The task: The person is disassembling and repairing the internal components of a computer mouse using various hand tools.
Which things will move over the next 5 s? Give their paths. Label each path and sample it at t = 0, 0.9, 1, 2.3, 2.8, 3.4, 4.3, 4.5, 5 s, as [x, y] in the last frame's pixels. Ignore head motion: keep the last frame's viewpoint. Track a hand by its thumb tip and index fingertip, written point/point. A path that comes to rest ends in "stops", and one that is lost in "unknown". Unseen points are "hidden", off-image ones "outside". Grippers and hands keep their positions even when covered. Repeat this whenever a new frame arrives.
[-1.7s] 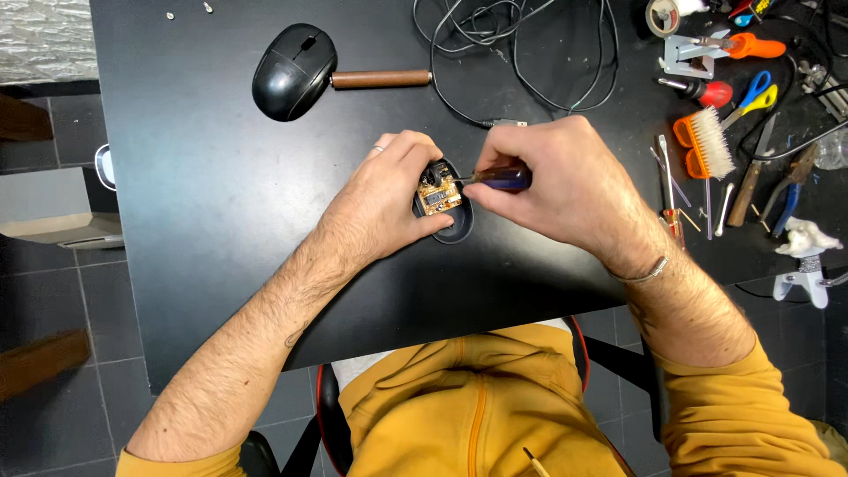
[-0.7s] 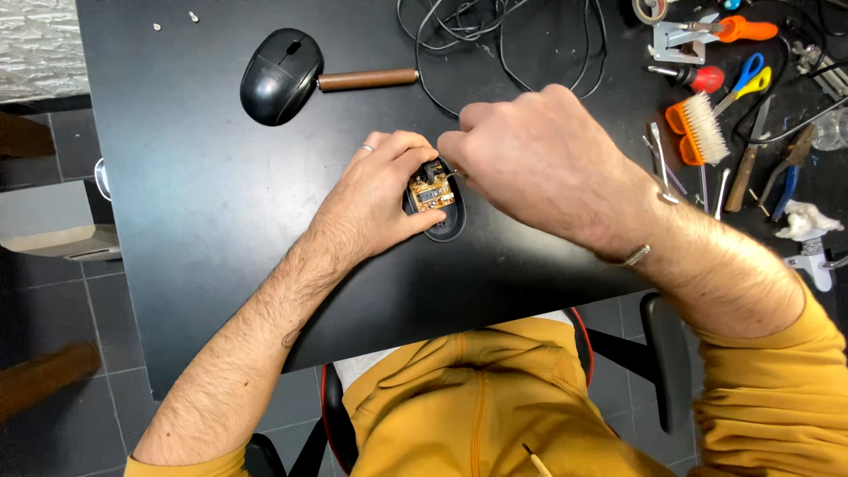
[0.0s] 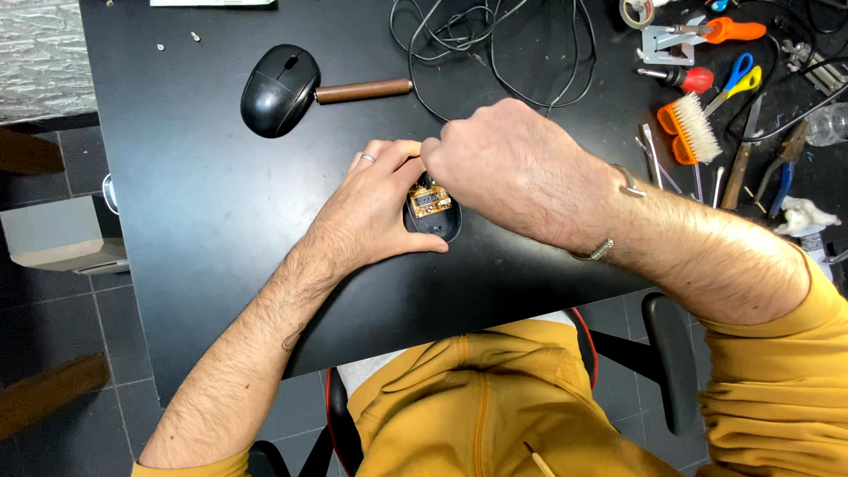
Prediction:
blue-handled screwdriver: hidden hidden hidden hidden [511, 233] [517, 278] [518, 269] [530, 230] [492, 162]
small silver screw: [195, 36] [195, 36] [195, 36] [195, 36] [195, 36] [195, 36] [187, 28] [258, 62] [419, 136]
left hand: [445, 256]/[431, 166] [444, 254]/[439, 171] [444, 254]/[440, 170] [447, 255]/[438, 166] [447, 240]/[431, 155] [177, 67]/[170, 40] [173, 26]/[180, 31] [305, 56]/[310, 54] [407, 137]/[413, 128]
right hand: [479, 159]/[472, 171] [476, 173]/[475, 184] [471, 170]/[469, 182] [498, 144]/[490, 169] [508, 250]/[519, 229] [509, 287]/[520, 272] [510, 279]/[517, 266] [519, 246]/[526, 230] [480, 160]/[487, 143]

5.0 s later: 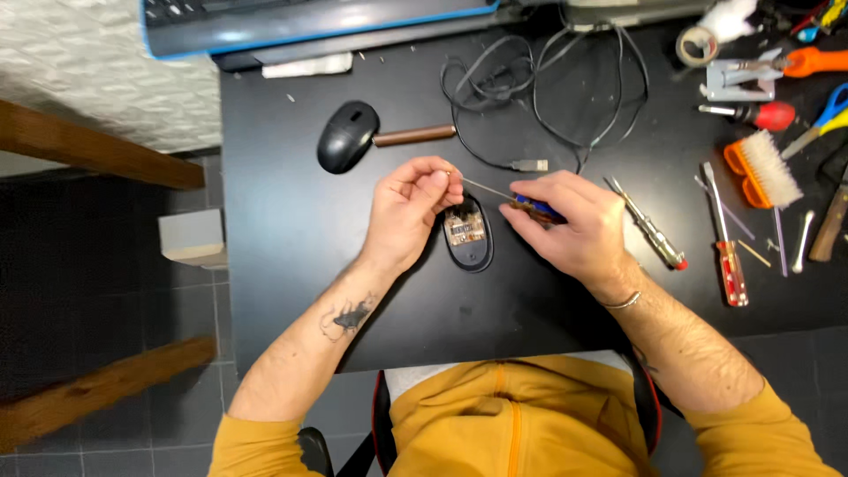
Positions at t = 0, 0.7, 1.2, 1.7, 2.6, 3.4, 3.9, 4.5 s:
blue-handled screwdriver: [517, 200] [512, 206] [513, 207] [508, 203] [485, 226] hidden hidden hidden
left hand: [444, 176]/[451, 168] [447, 178]/[457, 173] [451, 179]/[458, 171] [449, 179]/[457, 162] [444, 216]/[472, 206] [451, 212]/[444, 200] stops
right hand: [508, 198]/[511, 183] [503, 204]/[506, 190] [503, 204]/[506, 189] [502, 205]/[505, 190] [490, 219]/[498, 221] [452, 190]/[474, 203] [451, 196]/[469, 199] [444, 195]/[478, 204]

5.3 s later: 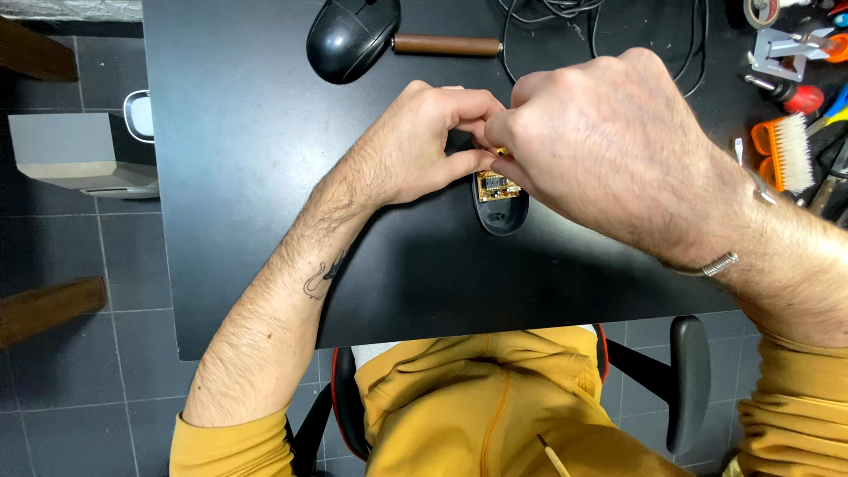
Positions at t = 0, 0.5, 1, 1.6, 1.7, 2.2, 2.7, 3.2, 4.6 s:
open mouse base with circuit board: [500, 193] [500, 194] [500, 191] [495, 196] [495, 198] [498, 205] [500, 223] stops
left hand: [503, 164]/[504, 143] [500, 161]/[487, 147] [487, 217]/[507, 157] [489, 220]/[486, 173] [488, 220]/[481, 174] [490, 219]/[502, 167] [492, 215]/[498, 171] [492, 227]/[504, 167] [489, 228]/[503, 167]
right hand: [488, 160]/[531, 147] [483, 159]/[536, 141] [535, 147]/[506, 146] [557, 156]/[537, 176] [564, 162]/[554, 187] [554, 167]/[551, 192] [528, 178]/[517, 193] [523, 176]/[519, 195] [517, 185]/[516, 183]

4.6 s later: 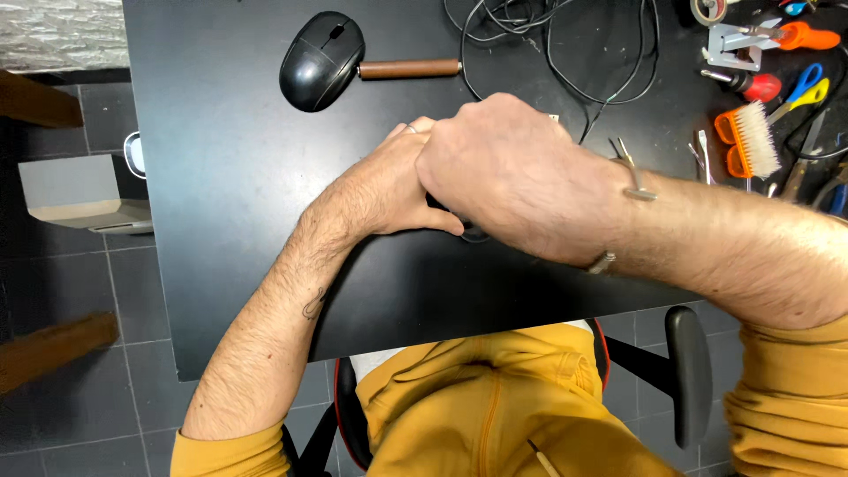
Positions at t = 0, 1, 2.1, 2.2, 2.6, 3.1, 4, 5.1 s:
open mouse base with circuit board: [473, 233] [473, 199] [475, 196] stops
blue-handled screwdriver: hidden [515, 257] [516, 257] [516, 257] [520, 257] [521, 258] [522, 254] [687, 109]
left hand: [460, 235]/[469, 177] [471, 184]/[476, 169] [469, 148]/[472, 139] [452, 125]/[446, 128] [436, 117]/[451, 103] [444, 124]/[461, 127] [476, 171]/[481, 163] [506, 240]/[484, 128]
right hand: [478, 193]/[478, 191] [496, 233]/[488, 229] [496, 238]/[490, 238] [496, 239]/[489, 239] [497, 243]/[494, 241] [496, 245]/[498, 243] [499, 240]/[501, 240] [670, 121]/[685, 123]

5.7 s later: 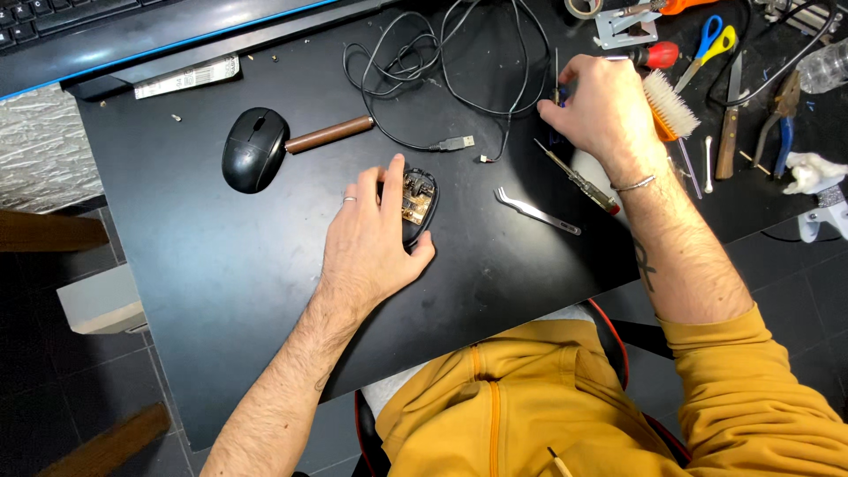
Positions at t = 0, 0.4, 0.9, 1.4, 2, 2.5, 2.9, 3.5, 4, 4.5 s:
open mouse base with circuit board: [416, 205] [412, 201] [407, 195] [396, 182] [396, 182] [408, 183] [404, 189] [405, 192] stops
black USB cable: [444, 66] [444, 66] [442, 75] [433, 81] [429, 78] [446, 69] [432, 92] [437, 80] stops
left hand: [427, 234]/[397, 160] [422, 224]/[390, 156] [401, 227]/[392, 155] [443, 221]/[447, 185] [427, 206]/[428, 191] [390, 195]/[411, 192] [402, 220]/[410, 225] [413, 202]/[407, 173] [415, 223]/[404, 159] [416, 225]/[396, 151]
right hand: [546, 104]/[562, 86] [552, 98]/[572, 76] [499, 166]/[498, 161] [449, 193]/[449, 188] [451, 177]/[440, 158] [471, 156]/[474, 158] [455, 177]/[456, 179] [462, 207]/[472, 203] [453, 196]/[456, 194] [450, 190]/[451, 191]

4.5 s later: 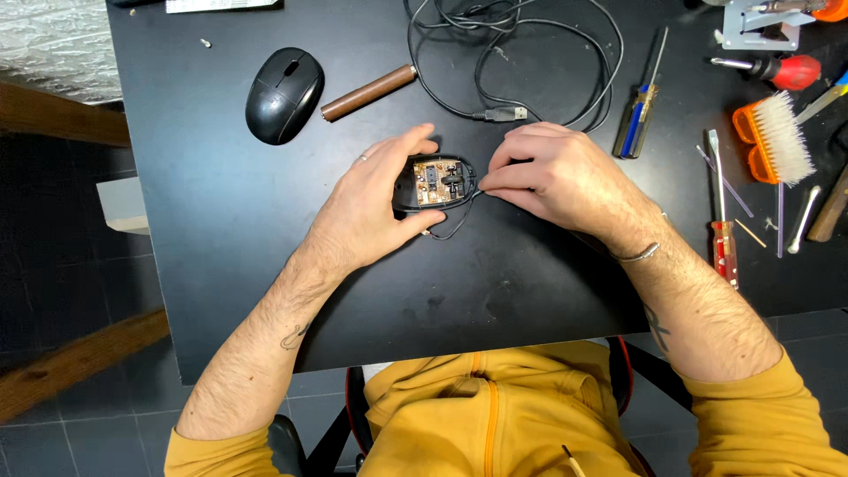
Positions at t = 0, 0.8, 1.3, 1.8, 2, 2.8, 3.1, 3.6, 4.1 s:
black USB cable: [493, 50] [489, 55] [495, 53] [493, 49] [490, 50] [496, 73] stops
left hand: [437, 216]/[432, 131] [437, 212]/[444, 156] [465, 226]/[440, 209] [440, 202]/[436, 208] stops
right hand: [484, 185]/[484, 187] [486, 176]/[484, 179] [482, 175]/[483, 177] [480, 168]/[479, 173] [488, 163]/[478, 170] [481, 173]/[478, 176] stops

